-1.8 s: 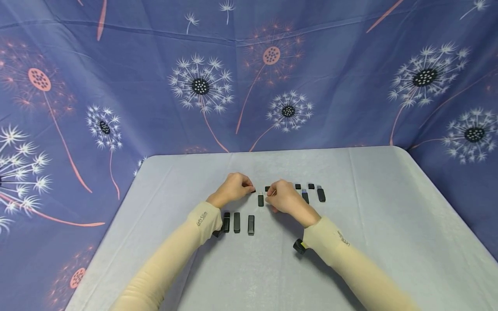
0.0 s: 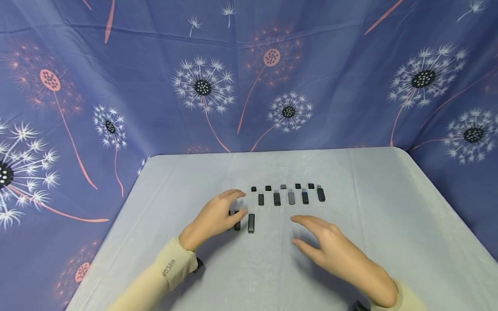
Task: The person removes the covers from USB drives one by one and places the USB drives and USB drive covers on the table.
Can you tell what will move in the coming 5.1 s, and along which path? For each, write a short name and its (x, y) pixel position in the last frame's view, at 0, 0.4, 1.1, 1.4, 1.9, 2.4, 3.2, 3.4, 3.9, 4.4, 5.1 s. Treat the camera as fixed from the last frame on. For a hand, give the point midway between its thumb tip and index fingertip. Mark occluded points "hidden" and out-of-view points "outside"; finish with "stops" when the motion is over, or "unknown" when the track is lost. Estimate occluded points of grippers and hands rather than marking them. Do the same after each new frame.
black USB drive: (251, 225) (251, 225) (251, 225) (251, 225) (251, 225) (251, 225) (251, 223) (251, 224) (255, 218) (258, 218) (260, 216)
left hand: (251, 203) (243, 211) (244, 222) (242, 230) (240, 234) (239, 229) (244, 210) (246, 209) (249, 199) (249, 196) (250, 192)
right hand: (298, 231) (298, 232) (286, 235) (283, 240) (272, 239) (267, 230) (257, 228) (256, 227) (260, 225) (257, 224) (260, 221)

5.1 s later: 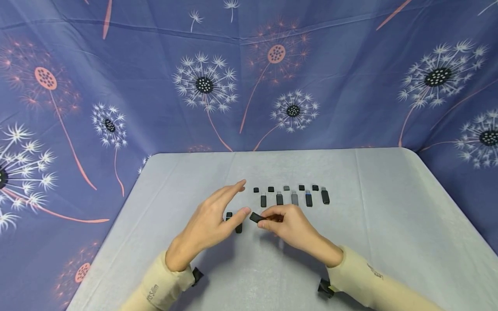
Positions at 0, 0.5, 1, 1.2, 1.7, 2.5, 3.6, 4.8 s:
black USB drive: (261, 219) (266, 215) (271, 212) (273, 212) (275, 214) (277, 215) (273, 219) (276, 220)
small black USB cap: (254, 217) (258, 210) (263, 208) (264, 206) (265, 210) (266, 211) stops
left hand: (252, 196) (254, 196) (259, 198) (262, 201) (274, 212) (278, 216) (278, 222) (273, 209)
right hand: (262, 225) (265, 219) (272, 218) (274, 217) (275, 220) (276, 223) (269, 227) (272, 225)

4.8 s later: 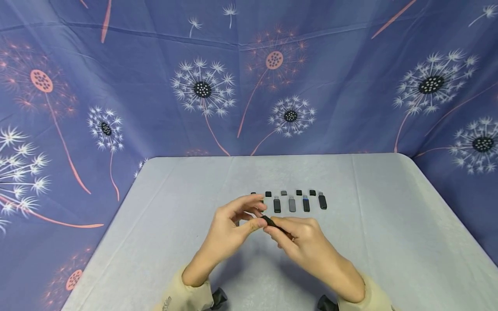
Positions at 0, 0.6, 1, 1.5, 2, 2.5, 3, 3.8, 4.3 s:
black USB drive: (274, 225) (278, 223) (277, 223) (277, 225) (275, 227) (276, 230) (272, 235) (273, 242) (286, 237)
small black USB cap: (265, 219) (267, 216) (266, 216) (266, 219) (265, 222) (265, 224) (260, 229) (262, 237) (225, 214)
left hand: (271, 213) (247, 193) (243, 197) (251, 210) (269, 217) (278, 226) (268, 240) (266, 248) (234, 222)
right hand: (270, 229) (273, 226) (273, 228) (272, 231) (270, 232) (269, 232) (267, 243) (271, 254) (287, 251)

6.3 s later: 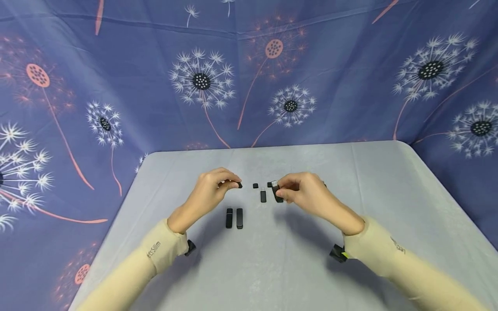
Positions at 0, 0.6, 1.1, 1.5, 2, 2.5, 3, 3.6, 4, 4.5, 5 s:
black USB drive: (277, 192) (260, 192) (256, 193) (251, 195) stops
left hand: (244, 184) (246, 182) (247, 181) (249, 183) (249, 185) (249, 186) (249, 186) (249, 186) (247, 187) (250, 202) (250, 224)
right hand: (281, 193) (264, 190) (259, 191) (255, 193) (256, 197) (256, 197) (254, 198) (253, 196) (268, 213) (283, 226) (287, 224)

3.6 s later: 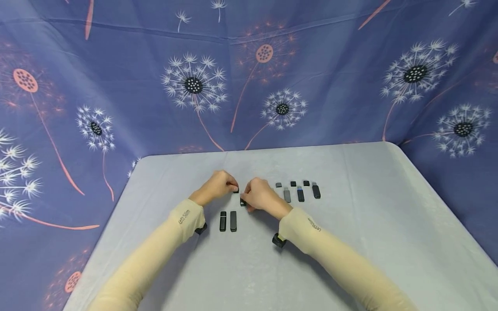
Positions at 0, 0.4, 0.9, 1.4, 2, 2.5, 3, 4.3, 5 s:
dark gray capped USB drive: (233, 221) (233, 221) (233, 221) (233, 221) (233, 221) (233, 221) (233, 221) (232, 218) (241, 210)
left hand: (243, 189) (240, 189) (243, 204) (243, 226) (236, 226) (235, 224) (235, 208) (236, 196) (243, 192)
right hand: (247, 198) (261, 215) (276, 228) (280, 226) (271, 229) (256, 228) (248, 228) (243, 227) (246, 214)

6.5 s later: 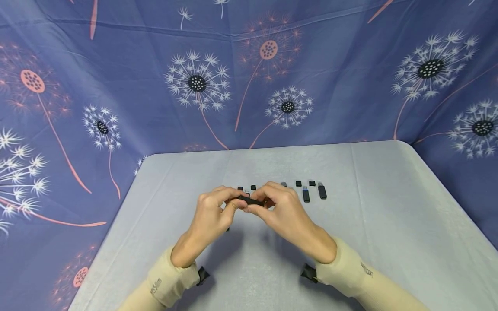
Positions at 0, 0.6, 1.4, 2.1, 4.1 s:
dark gray capped USB drive: (251, 201) (254, 212) (250, 220) (251, 223) (252, 226)
left hand: (252, 202) (249, 215) (244, 219) (245, 223) (246, 226)
right hand: (251, 207) (254, 223) (257, 229) (259, 230) (263, 233)

